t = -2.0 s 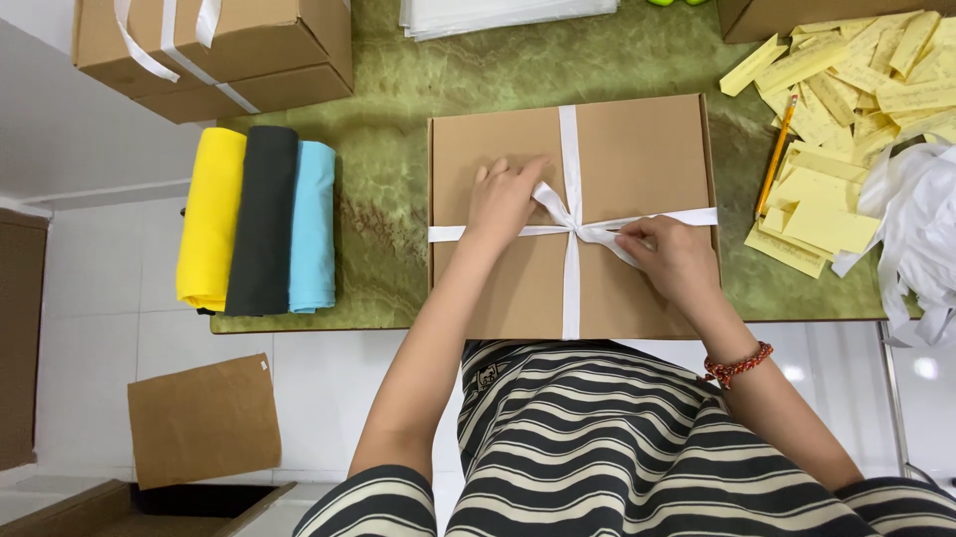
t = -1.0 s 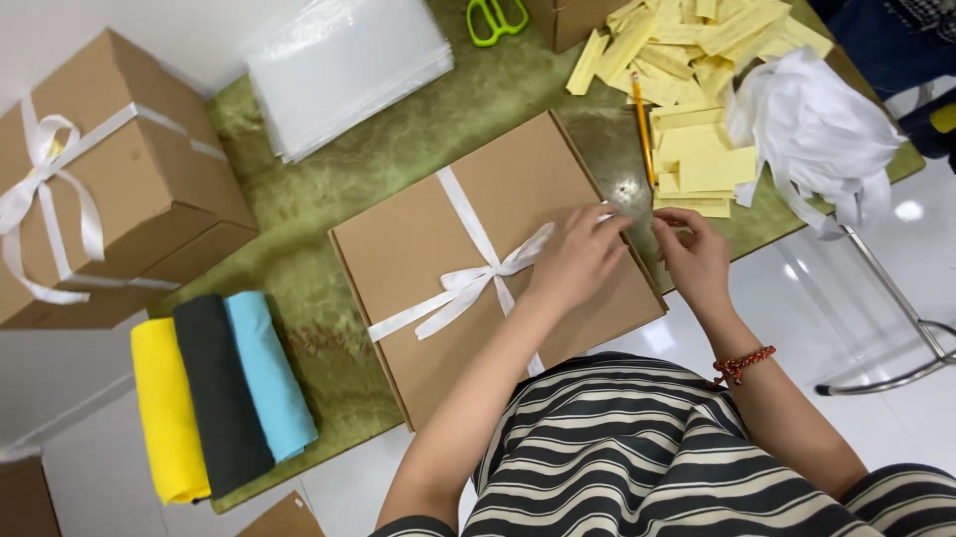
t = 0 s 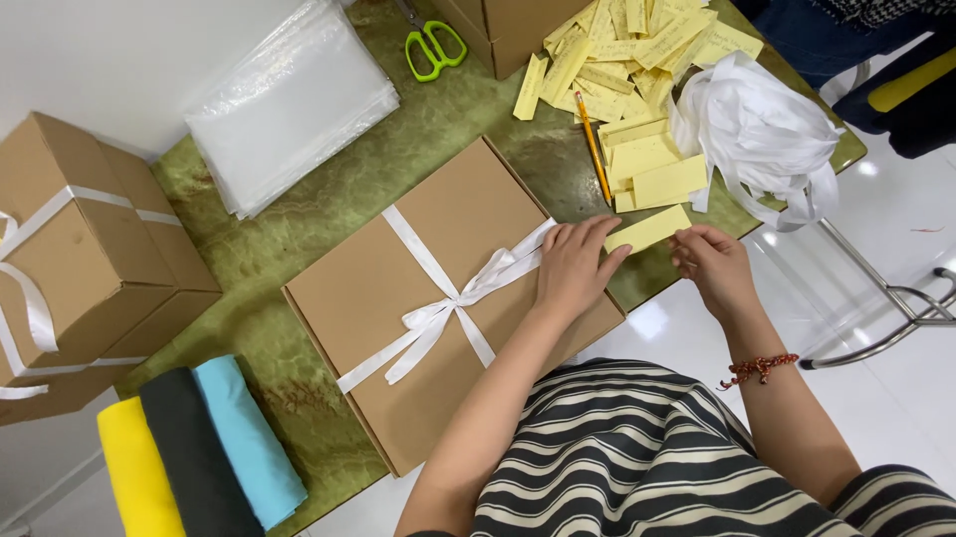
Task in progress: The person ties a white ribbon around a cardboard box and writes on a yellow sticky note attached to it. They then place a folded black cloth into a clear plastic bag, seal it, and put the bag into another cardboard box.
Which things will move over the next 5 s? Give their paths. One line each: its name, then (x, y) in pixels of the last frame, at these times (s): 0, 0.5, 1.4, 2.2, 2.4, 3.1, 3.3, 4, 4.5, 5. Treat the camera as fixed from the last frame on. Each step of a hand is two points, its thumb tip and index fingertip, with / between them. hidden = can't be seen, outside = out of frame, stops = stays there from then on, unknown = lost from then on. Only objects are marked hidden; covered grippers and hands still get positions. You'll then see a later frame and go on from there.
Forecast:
folded yellow sticky note: (647, 231) (525, 193) (457, 216) (449, 212) (450, 213) (441, 225) (438, 229) (446, 215) (444, 215) (441, 221)
orange pencil: (593, 149) (593, 149) (590, 146) (513, 125) (487, 138) (468, 166) (466, 184) (474, 193) (468, 189) (483, 171)
left hand: (627, 246)/(617, 220) (510, 212)/(504, 195) (440, 240)/(418, 220) (439, 239)/(419, 225) (440, 241)/(418, 227) (434, 242)/(411, 229) (430, 242)/(394, 224) stops
right hand: (676, 234)/(674, 236) (600, 203)/(599, 201) (593, 163)/(612, 149) (525, 128)/(523, 140) (495, 137)/(497, 150) (437, 186)/(439, 174) (424, 195)/(415, 196) (435, 224)/(434, 220) (434, 223)/(433, 221) (432, 191)/(429, 184)

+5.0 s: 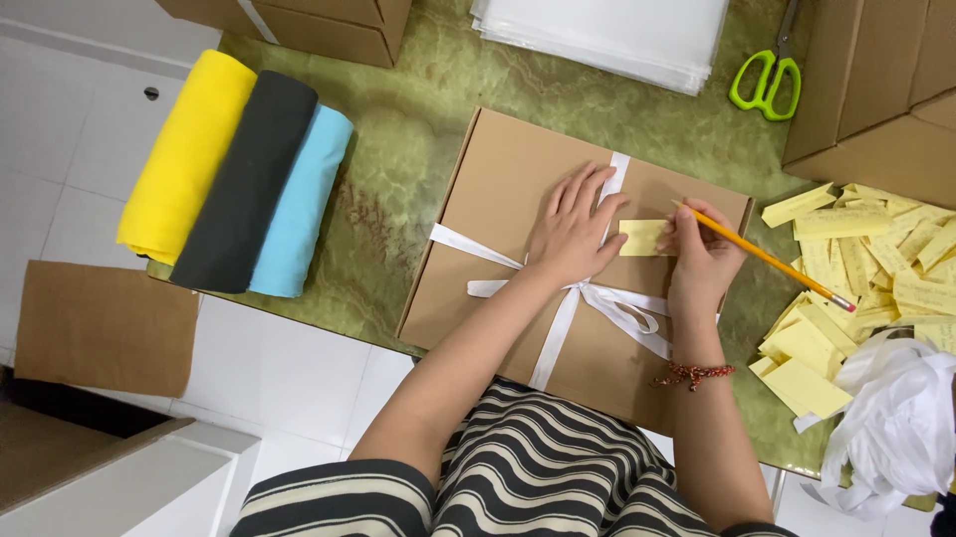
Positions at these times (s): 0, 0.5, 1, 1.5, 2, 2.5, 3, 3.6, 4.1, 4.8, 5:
orange pencil: (766, 257) (725, 233) (719, 231) (720, 234) (727, 229) (732, 230) (739, 230) (763, 252) (735, 241) (745, 243) (754, 271)
left hand: (622, 239)/(623, 200) (621, 238)/(623, 201) (622, 237)/(624, 200) (622, 238)/(622, 201) (622, 237)/(623, 200) (622, 237)/(624, 200) (623, 237)/(619, 214) (624, 239)/(617, 218) (628, 242)/(618, 220) (628, 241)/(630, 219) (627, 240)/(628, 220)
right hand: (683, 210)/(685, 201) (643, 223)/(641, 221) (637, 223)/(633, 224) (640, 220)/(637, 219) (645, 222)/(641, 221) (649, 221)/(644, 221) (655, 219)/(650, 220) (673, 218)/(677, 207) (653, 227)/(650, 222) (662, 226)/(657, 225) (681, 225)/(674, 223)

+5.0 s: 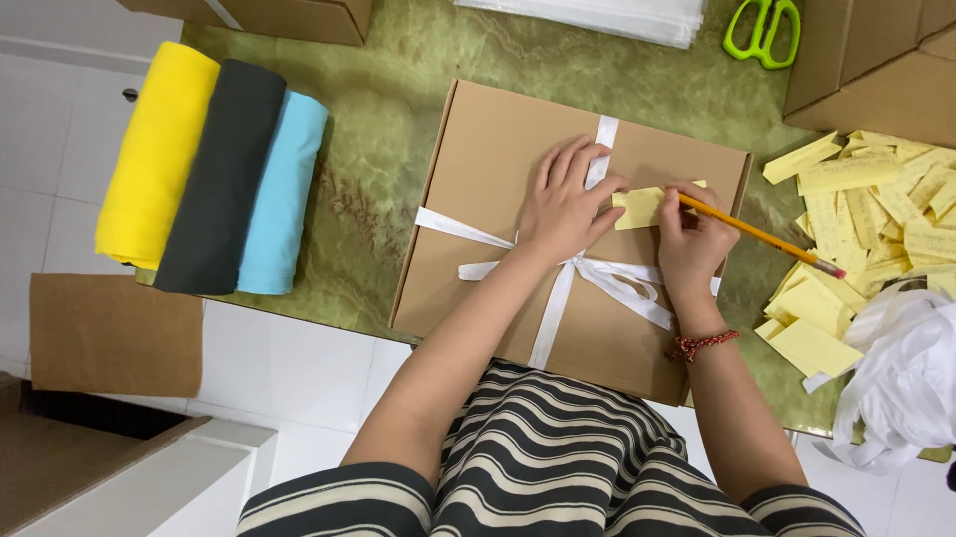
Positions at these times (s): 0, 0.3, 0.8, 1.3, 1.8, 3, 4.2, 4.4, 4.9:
orange pencil: (754, 233) (746, 210) (745, 203) (762, 232) (742, 215) (737, 206) (739, 209) (746, 207) (806, 199)
left hand: (620, 210)/(620, 188) (618, 210)/(623, 191) (614, 218)/(635, 213) (617, 215)/(637, 213) (609, 214)/(622, 215) (601, 216)/(623, 216) stops
right hand: (676, 190)/(668, 188) (660, 195)/(656, 193) (657, 195)/(653, 192) (678, 192)/(672, 189) (658, 194)/(653, 191) (655, 192)/(650, 191) (657, 193)/(651, 189) (662, 190)/(657, 187) (712, 170)/(710, 164)

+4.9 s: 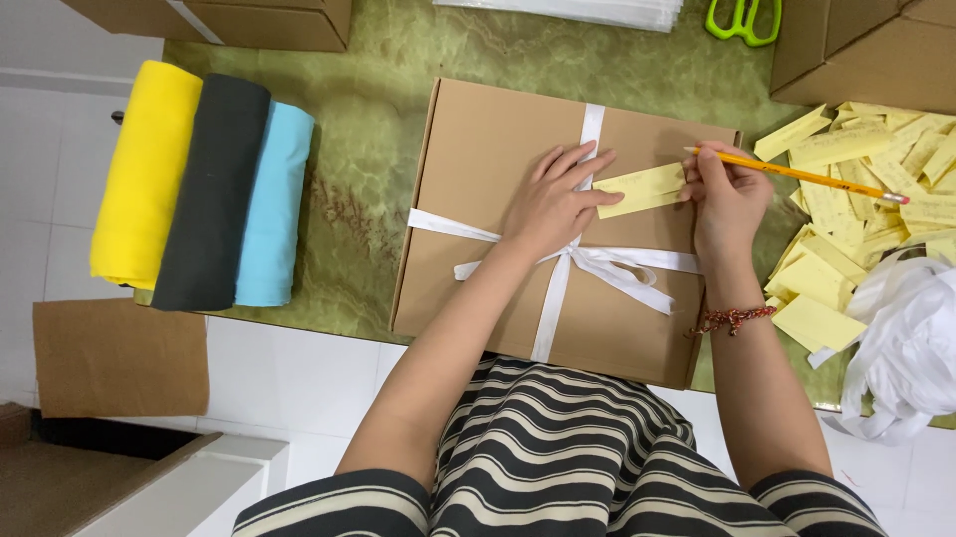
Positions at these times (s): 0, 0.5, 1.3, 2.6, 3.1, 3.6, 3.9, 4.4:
orange pencil: (796, 175) (744, 185) (751, 180) (796, 200) (776, 189) stops
right hand: (700, 152)/(698, 146) (657, 177)/(654, 170) (662, 175)/(658, 172) (696, 170)/(691, 163) (685, 174)/(684, 167) stops

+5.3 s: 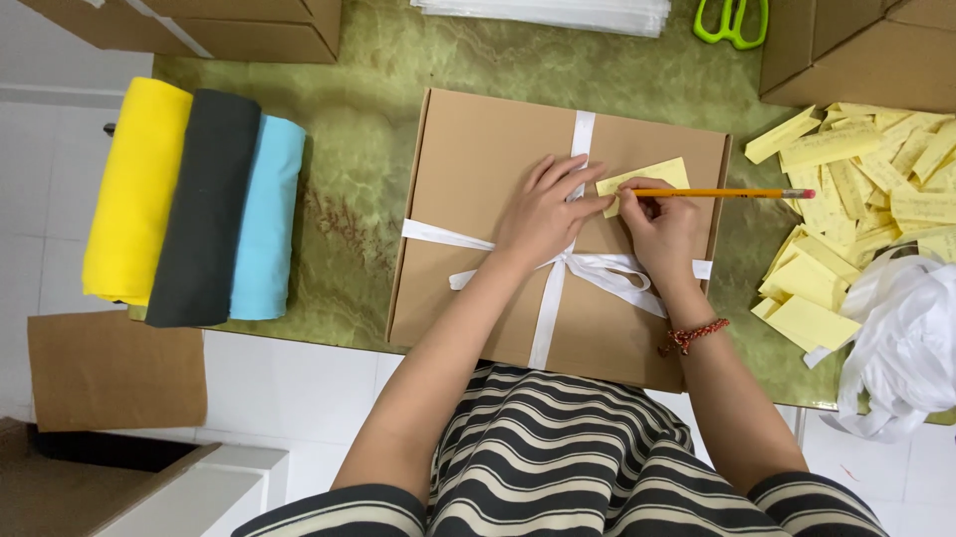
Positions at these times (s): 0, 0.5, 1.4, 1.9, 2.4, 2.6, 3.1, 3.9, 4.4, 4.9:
orange pencil: (715, 192) (709, 188) (715, 193) (784, 207) (717, 194) (714, 192) (717, 187) (719, 195) stops
right hand: (625, 193)/(622, 191) (624, 194)/(619, 193) (630, 191)/(624, 191) (690, 172)/(690, 162) (627, 191)/(624, 186) (626, 189)/(624, 183) (629, 187)/(625, 188) (633, 188)/(630, 185) (632, 193)/(628, 189) (639, 188)/(635, 184)

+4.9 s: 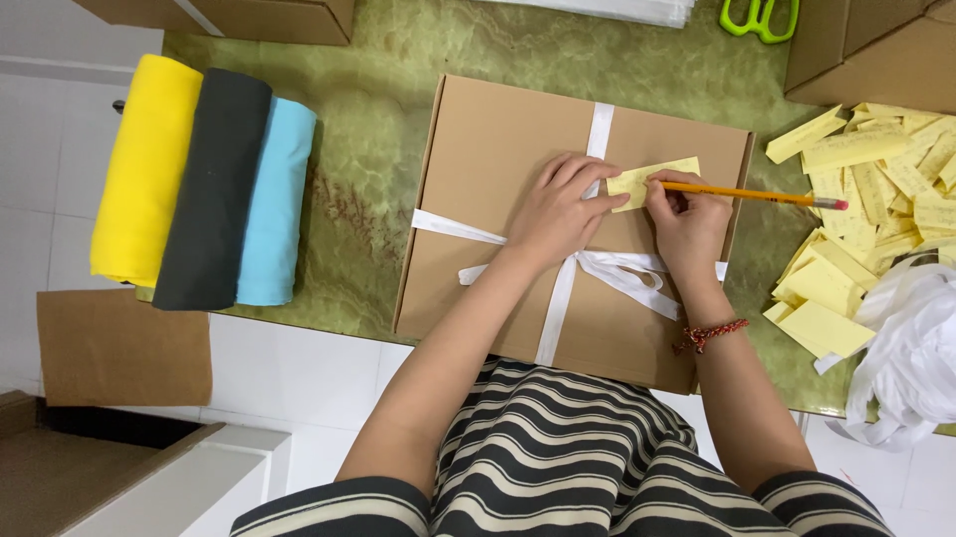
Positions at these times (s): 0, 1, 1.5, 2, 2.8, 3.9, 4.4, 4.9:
orange pencil: (747, 194) (753, 190) (758, 189) (754, 193) (817, 198) (759, 180) (767, 179) (767, 178)
right hand: (655, 185)/(652, 181) (662, 182)/(657, 180) (666, 183)/(662, 180) (664, 181)/(659, 176) (710, 166)/(706, 159) (664, 178)/(658, 174) (669, 174)/(663, 170) (673, 175)/(667, 171)

